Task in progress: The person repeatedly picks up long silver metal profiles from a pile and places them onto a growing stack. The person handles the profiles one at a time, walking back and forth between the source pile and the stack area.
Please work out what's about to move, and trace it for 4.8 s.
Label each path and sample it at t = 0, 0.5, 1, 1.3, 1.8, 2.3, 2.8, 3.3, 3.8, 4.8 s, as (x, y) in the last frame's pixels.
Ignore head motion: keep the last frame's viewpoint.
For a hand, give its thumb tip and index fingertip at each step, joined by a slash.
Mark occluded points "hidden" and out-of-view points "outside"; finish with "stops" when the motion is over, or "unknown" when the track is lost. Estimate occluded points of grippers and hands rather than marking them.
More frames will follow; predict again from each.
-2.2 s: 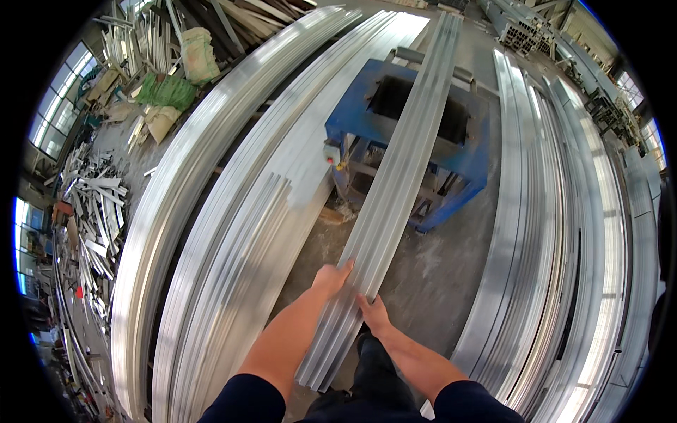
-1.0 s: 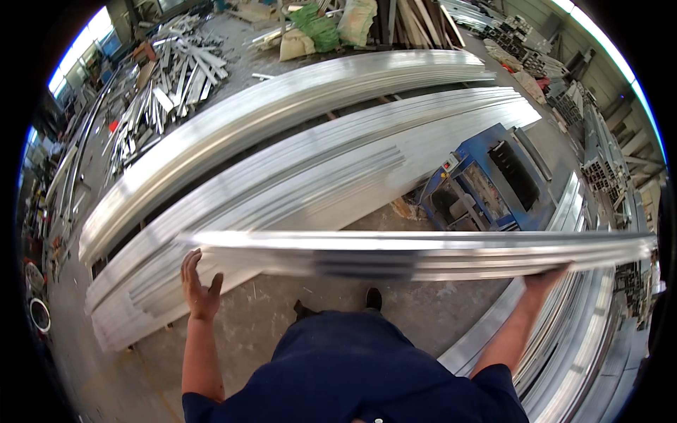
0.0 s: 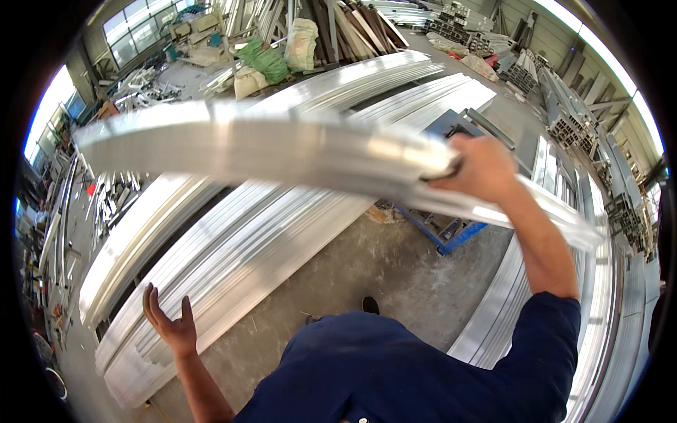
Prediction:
long ribbed silver metal profile: (344, 157) (403, 233) (422, 229) (440, 203) (452, 186) (404, 244) (375, 279) (416, 222) (461, 179) (351, 301)
left hand: (180, 298)/(155, 288) (252, 356)/(242, 351) (301, 360)/(283, 360) (381, 265)/(359, 262) (433, 209)/(415, 213) (271, 378)/(257, 377) (229, 413)/(224, 403) (336, 294)/(319, 304) (451, 179)/(434, 190) (230, 418)/(220, 418)
right hand: (431, 189)/(456, 160) (377, 271)/(380, 251) (375, 251)/(382, 238) (439, 241)/(452, 232) (448, 251)/(458, 253) (410, 233)/(400, 231) (366, 295)/(342, 290) (405, 273)/(410, 275) (469, 310)/(465, 313) (362, 295)/(357, 299)

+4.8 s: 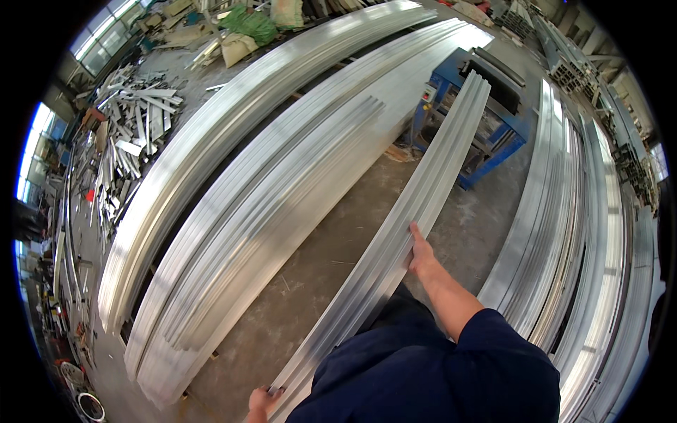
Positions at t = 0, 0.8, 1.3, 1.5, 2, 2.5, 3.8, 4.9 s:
long ribbed silver metal profile: (400, 233) (285, 241) (238, 255) (226, 254) (246, 246) (272, 211) hidden hidden
long ribbed silver metal profile: hidden hidden hidden hidden hidden hidden (522, 334) (541, 260)
left hand: (281, 392)/(270, 394) (217, 351)/(207, 357) (198, 302)/(193, 307) (192, 288)/(190, 292) (198, 289)/(198, 289) (217, 272)/(215, 261) (450, 278)/(441, 271) (523, 311)/(513, 318)
right hand: (412, 224)/(404, 230) (293, 227)/(291, 237) (301, 247)/(315, 256) (311, 282)/(328, 292) (300, 329)/(316, 335) (331, 393)/(334, 396) (485, 382)/(475, 382) (510, 349)/(507, 346)

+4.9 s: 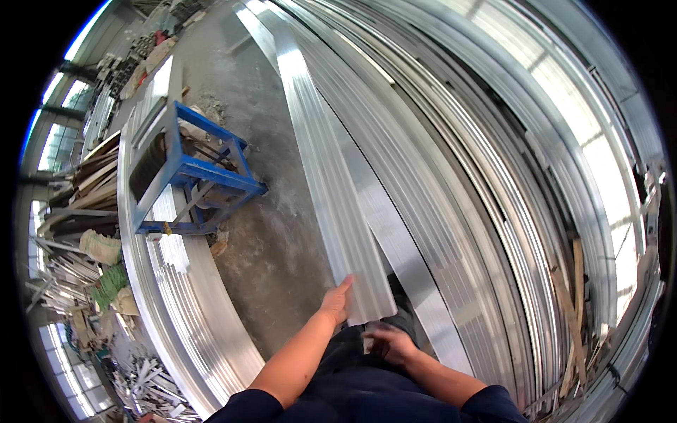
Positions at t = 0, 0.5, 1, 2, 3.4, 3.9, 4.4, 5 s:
long ribbed silver metal profile: (325, 174) (241, 185) (209, 208) (186, 237) (219, 309) (201, 256) (174, 215) (207, 279)
left hand: (349, 275)/(360, 281) (237, 282)/(245, 290) (186, 374)/(183, 375) (232, 370)/(240, 379) outside (247, 374)/(255, 382) (156, 242)/(172, 252) outside
right hand: (377, 331)/(370, 331) (293, 250)/(301, 256) (216, 137)/(218, 147) (176, 256)/(195, 246) (218, 374)/(215, 381) (198, 305)/(210, 298) (226, 247)/(234, 251) (171, 274)/(186, 276)

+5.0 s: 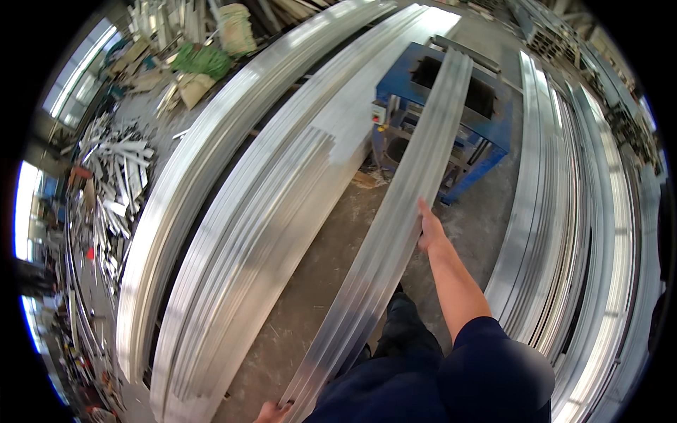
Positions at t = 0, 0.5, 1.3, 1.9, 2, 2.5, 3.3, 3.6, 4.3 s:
long ribbed silver metal profile: (398, 224) (388, 267) (599, 116) (350, 300) (366, 280) (416, 197) (410, 186) (392, 232) (389, 236)
left hand: (291, 404)/(287, 402) (267, 404)/(252, 396) (250, 368)/(228, 358) (213, 404)/(183, 386) (239, 405)/(219, 402) (340, 355)/(323, 361) (358, 283)/(340, 286) (295, 406)/(284, 408) (285, 405)/(274, 404)
right hand: (421, 197)/(408, 207) (419, 238)/(414, 239) (619, 97)/(622, 92) (355, 317)/(356, 289) (351, 319)/(353, 293) (378, 252)/(377, 226) (462, 213)/(450, 218) (373, 251)/(362, 249) (380, 276)/(376, 288)

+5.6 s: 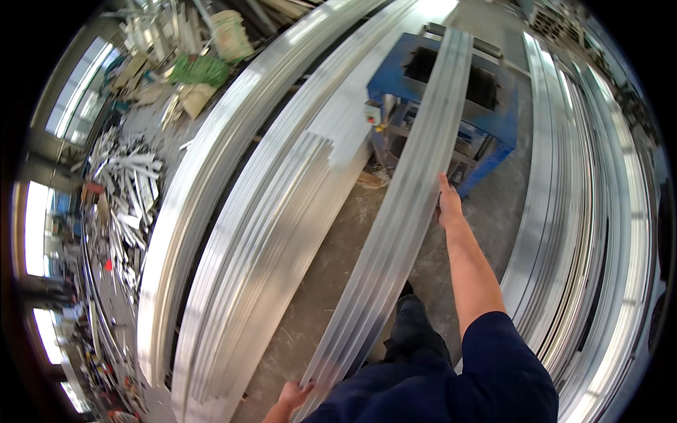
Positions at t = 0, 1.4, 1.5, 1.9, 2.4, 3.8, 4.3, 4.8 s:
long ribbed silver metal profile: (405, 211) (240, 324) (239, 328) (227, 329) (233, 318) hidden hidden hidden
long ribbed silver metal profile: hidden hidden hidden hidden hidden (518, 377) (542, 359) (546, 332)
left hand: (314, 384)/(306, 389) (215, 402)/(212, 403) (209, 389)/(206, 390) (207, 360)/(206, 362) (206, 354)/(206, 353) (365, 336)/(359, 329) (382, 379)/(373, 373) (471, 372)/(463, 366)
right hand: (440, 175)/(437, 186) (254, 294)/(264, 298) (251, 300)/(263, 303) (278, 364)/(295, 367) (289, 405)/(301, 407) outside (495, 391)/(488, 393) (508, 379)/(496, 381)

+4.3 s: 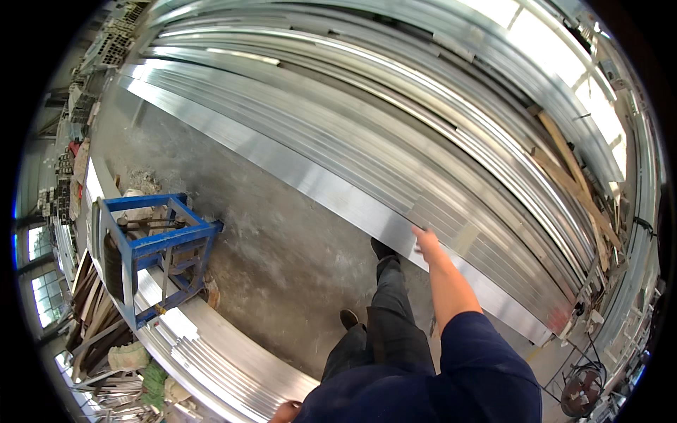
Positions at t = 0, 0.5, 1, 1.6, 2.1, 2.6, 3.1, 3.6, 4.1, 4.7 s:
long ribbed silver metal profile: (354, 169) (322, 155) (299, 175) (182, 253) (139, 242) (120, 291) (164, 361) (149, 343) (164, 350) outside
left hand: (298, 396)/(295, 397) (299, 331)/(298, 332) (319, 318)/(314, 314) (247, 307)/(246, 307) (206, 338)/(209, 342) (255, 409)/(258, 410) (286, 405)/(299, 404) (218, 389)/(232, 390) (228, 386)/(240, 388) outside
right hand: (412, 227)/(422, 227) (409, 194)/(416, 204) (411, 215)/(411, 228) (302, 271)/(307, 282) (178, 208)/(192, 222) (146, 247)/(159, 259) (182, 341)/(196, 331) (160, 326)/(168, 315) (168, 331)/(178, 319) (268, 396)/(273, 397)

